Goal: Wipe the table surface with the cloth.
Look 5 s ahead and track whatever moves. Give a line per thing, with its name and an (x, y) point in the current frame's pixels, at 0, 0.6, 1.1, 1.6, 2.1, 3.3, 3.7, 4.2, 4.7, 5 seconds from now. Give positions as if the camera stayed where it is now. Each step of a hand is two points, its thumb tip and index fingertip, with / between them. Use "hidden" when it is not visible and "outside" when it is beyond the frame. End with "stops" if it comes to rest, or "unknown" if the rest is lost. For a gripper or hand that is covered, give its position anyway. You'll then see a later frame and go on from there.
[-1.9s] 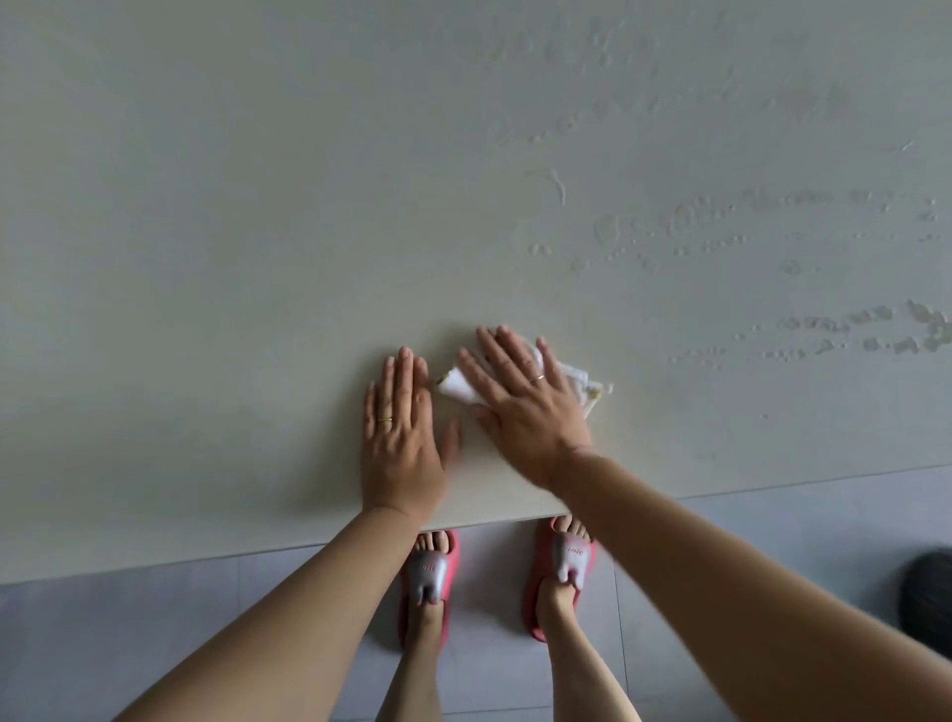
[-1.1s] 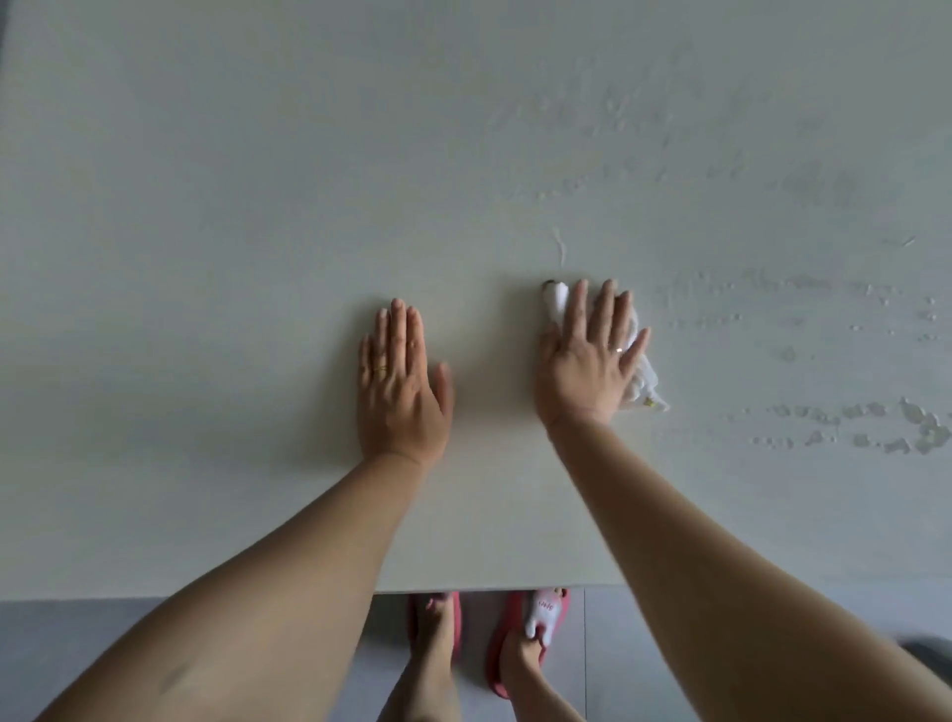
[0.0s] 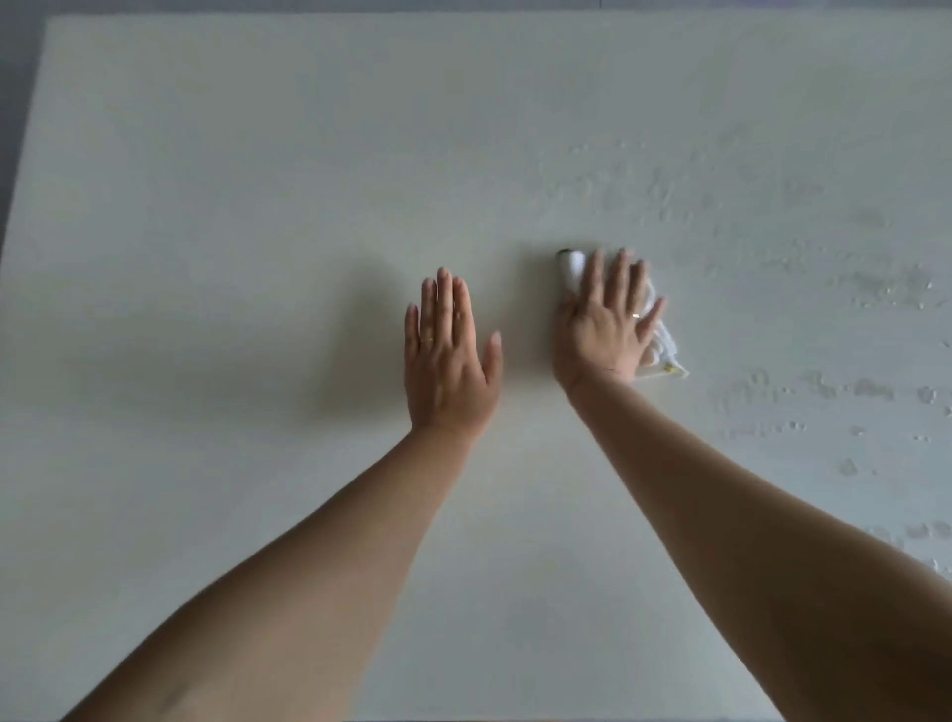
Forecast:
white patterned cloth: (614, 310) (548, 265) (560, 212) (607, 155) (601, 111) (652, 59) (766, 104) (747, 174) (713, 226) (673, 255)
left hand: (491, 332)/(453, 284) (489, 323)/(454, 278) (489, 327)/(453, 283) (521, 218)/(487, 175) (525, 219)/(487, 176) (570, 211)/(529, 160) (569, 206)/(526, 147) (631, 296)/(580, 250) (632, 293)/(580, 246) (619, 285)/(576, 256)
right hand: (571, 296)/(597, 249) (502, 262)/(516, 207) (523, 204)/(543, 158) (575, 140)/(596, 103) (572, 95)/(590, 57) (614, 42)/(628, 7) (732, 90)/(746, 60) (706, 182)/(714, 132) (672, 239)/(674, 189) (634, 260)/(642, 205)

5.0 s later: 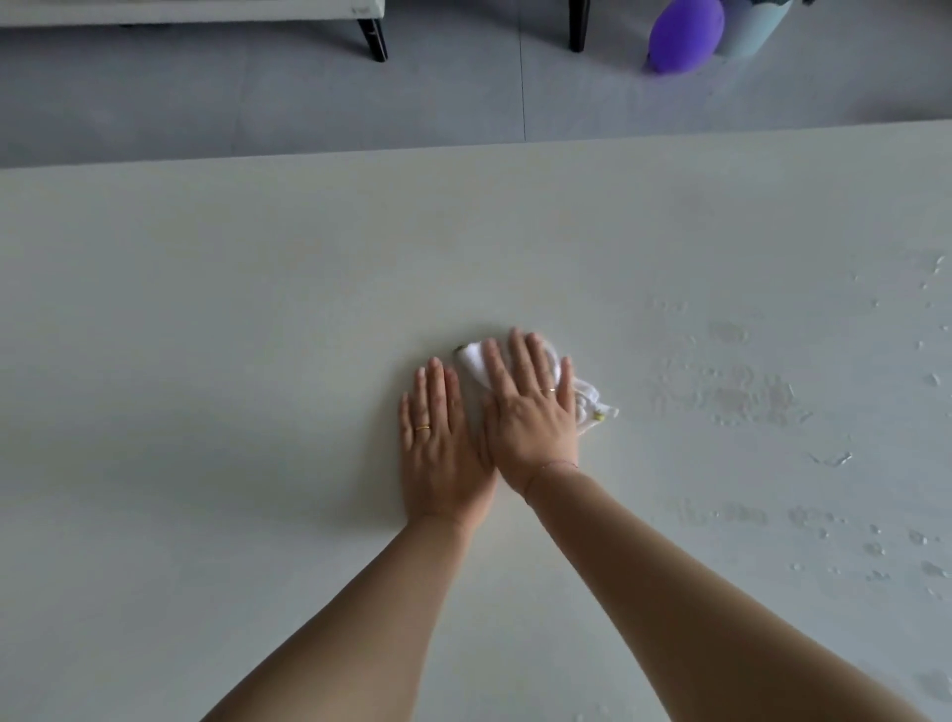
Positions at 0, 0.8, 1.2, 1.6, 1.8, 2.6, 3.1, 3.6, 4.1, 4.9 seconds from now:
white patterned cloth: (533, 381) (623, 423) (574, 458) (561, 520) (653, 507) (569, 684) outside outside outside outside
left hand: (478, 415)/(443, 381) (492, 507)/(446, 455) (479, 503)/(442, 453) (470, 509)/(435, 455) (474, 537)/(436, 474) (477, 665)/(456, 595) outside/(412, 673) outside/(407, 678) outside/(472, 663) (637, 683)/(579, 609)
right hand: (495, 387)/(499, 333) (580, 434)/(593, 377) (539, 487)/(534, 428) (516, 552)/(512, 492) (611, 518)/(621, 459) (526, 720)/(521, 643) outside/(533, 720) outside outside outside/(837, 652)

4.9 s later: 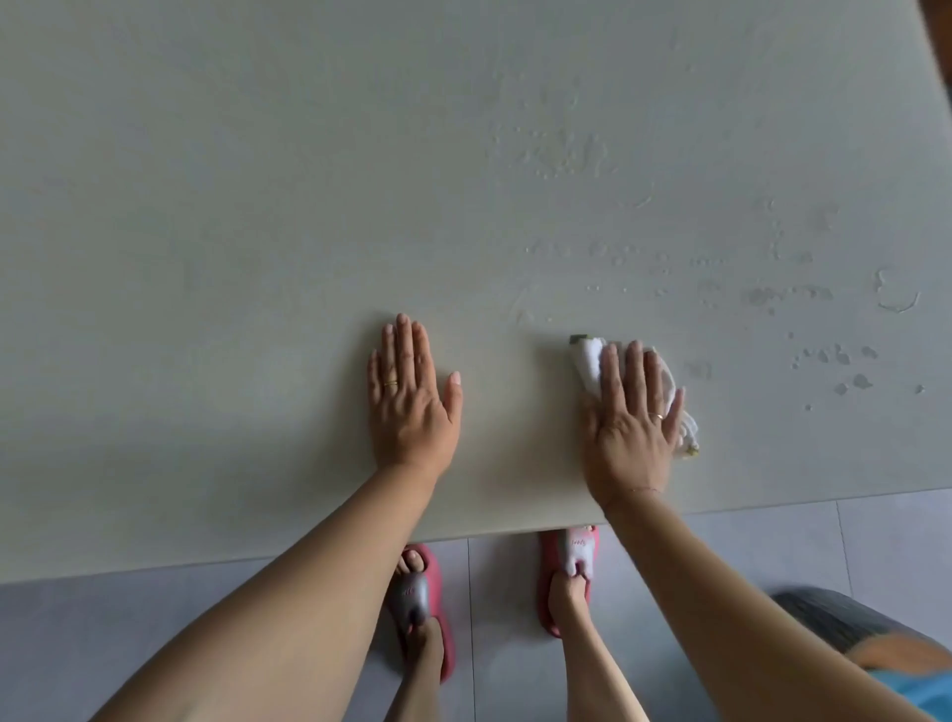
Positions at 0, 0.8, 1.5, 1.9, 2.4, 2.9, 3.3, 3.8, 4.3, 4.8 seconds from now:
white patterned cloth: (634, 390) (506, 356) (589, 263) (522, 263) (508, 239) (460, 211) (492, 175) (559, 118) (516, 89) (534, 112)
left hand: (450, 373)/(411, 330) (444, 372)/(412, 336) (434, 349)/(404, 305) (431, 272)/(398, 234) (430, 275)/(397, 238) (431, 273)/(399, 246) (438, 220)/(407, 183) (442, 151)/(414, 107) stops
right hand: (598, 398)/(620, 347) (467, 378)/(461, 329) (556, 272)/(562, 225) (498, 294)/(485, 244) (483, 272)/(471, 219) (431, 244)/(413, 197) (457, 184)/(464, 135) (527, 122)/(537, 82) (548, 51)/(528, 60) (479, 108)/(508, 67)

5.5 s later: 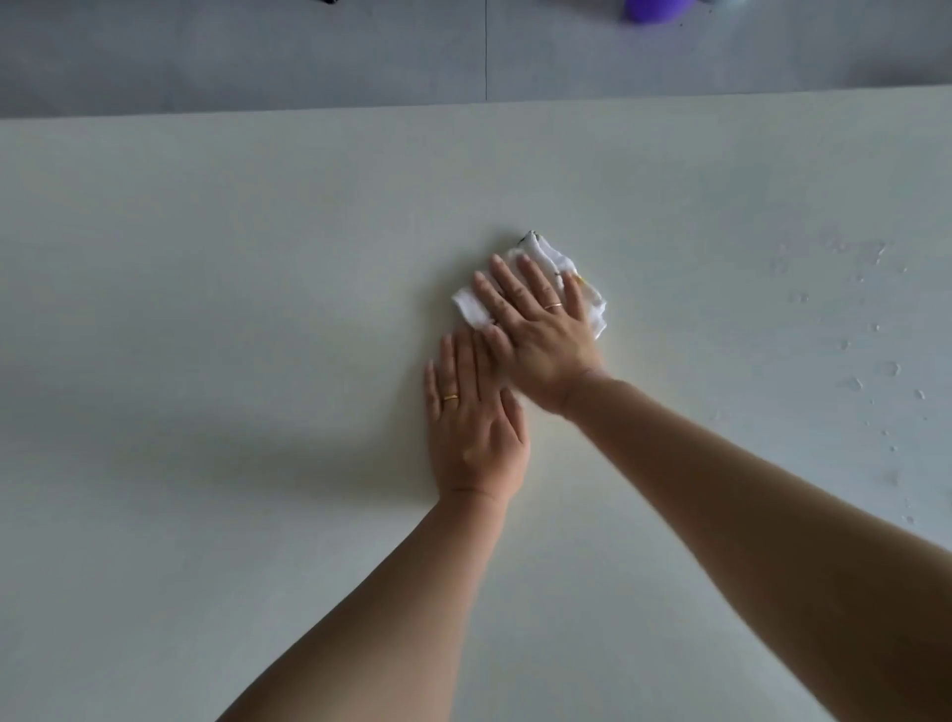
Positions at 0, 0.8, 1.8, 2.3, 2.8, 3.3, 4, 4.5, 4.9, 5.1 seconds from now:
white patterned cloth: (533, 298) (594, 221) (573, 144) (599, 185) (700, 254) (769, 323) (687, 438) (751, 515) (809, 572) (698, 623)
left hand: (499, 387)/(470, 340) (500, 384)/(472, 325) (517, 325)/(469, 280) (518, 324)/(467, 280) (626, 429)/(571, 385) (610, 429)/(567, 381) (606, 433)/(579, 382) (622, 593)/(575, 532) (613, 598)/(573, 535) (610, 599)/(573, 533)
right hand: (485, 324)/(479, 275) (557, 210)/(580, 169) (539, 143)/(535, 98) (564, 193)/(561, 143) (659, 261)/(684, 204) (723, 323)/(753, 265) (650, 447)/(660, 384) (697, 516)/(734, 450) (765, 571)/(786, 504) (653, 634)/(666, 563)

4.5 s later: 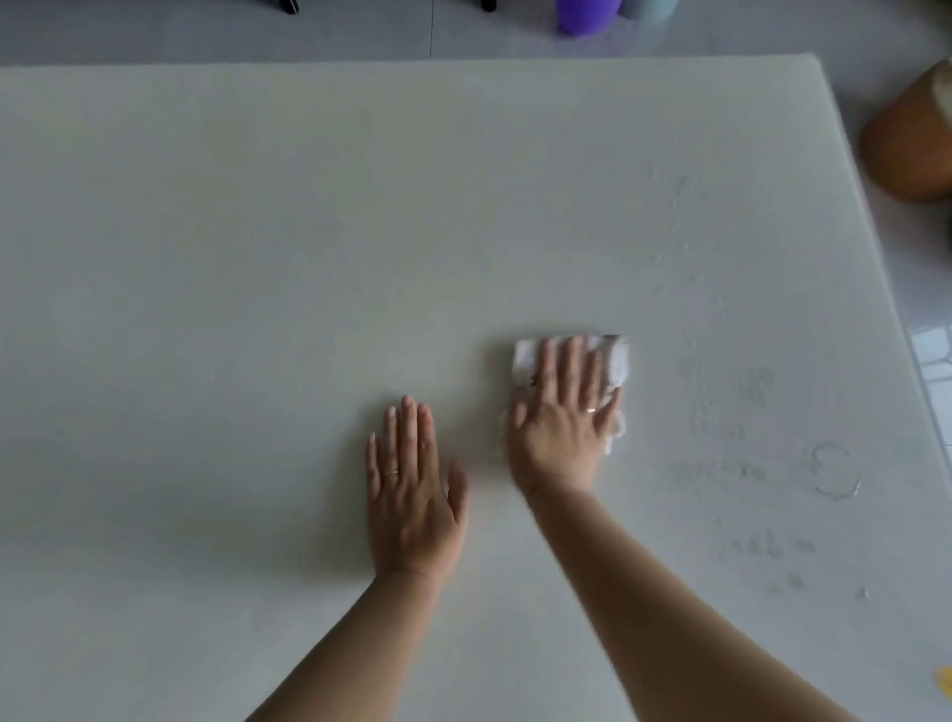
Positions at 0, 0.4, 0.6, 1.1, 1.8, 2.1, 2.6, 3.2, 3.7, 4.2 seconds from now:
white patterned cloth: (568, 395) (611, 438) (512, 482) (520, 543) (550, 644) (669, 681) (772, 682) (779, 621) (780, 569) (770, 512)
left hand: (448, 460)/(416, 413) (440, 463)/(411, 411) (436, 462)/(411, 410) (434, 462)/(409, 410) (460, 603)/(426, 541) (469, 599)/(429, 538) (504, 584)/(461, 515) (579, 521)/(535, 459) (577, 524)/(534, 460) (571, 522)/(533, 461)
right hand: (524, 397)/(555, 339) (573, 438)/(598, 384) (470, 491)/(491, 435) (476, 557)/(504, 485) (514, 684)/(510, 607) (611, 674)/(661, 607) (727, 683)/(756, 610) (733, 600)/(772, 548) (741, 564)/(773, 507) (732, 508)/(759, 452)

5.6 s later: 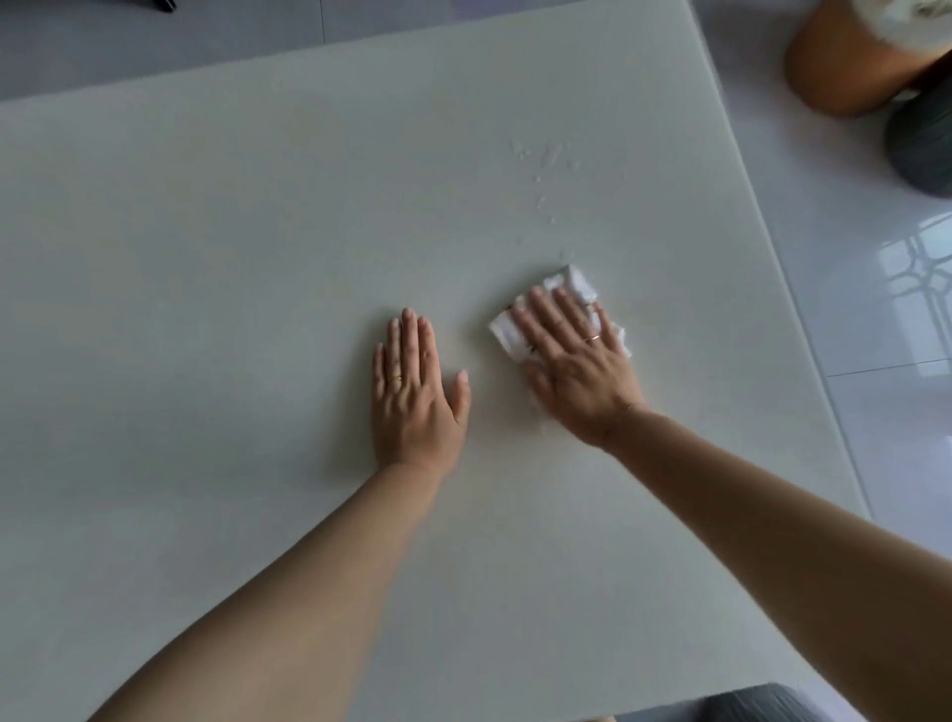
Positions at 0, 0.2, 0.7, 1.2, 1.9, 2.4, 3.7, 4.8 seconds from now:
white patterned cloth: (559, 330) (594, 285) (589, 229) (584, 174) (475, 158) (530, 102) (658, 92) (673, 278)
left hand: (457, 373)/(417, 326) (456, 371)/(417, 327) (452, 348)/(415, 304) (457, 239)/(416, 196) (461, 239)/(421, 205) (503, 194)/(460, 150) (505, 195)/(458, 157) (567, 307)/(523, 263)
right hand: (533, 357)/(524, 303) (555, 287)/(577, 234) (550, 238)/(571, 183) (553, 182)/(562, 127) (444, 171)/(444, 120) (493, 105)/(501, 55) (626, 105)/(634, 49) (632, 291)/(654, 233)

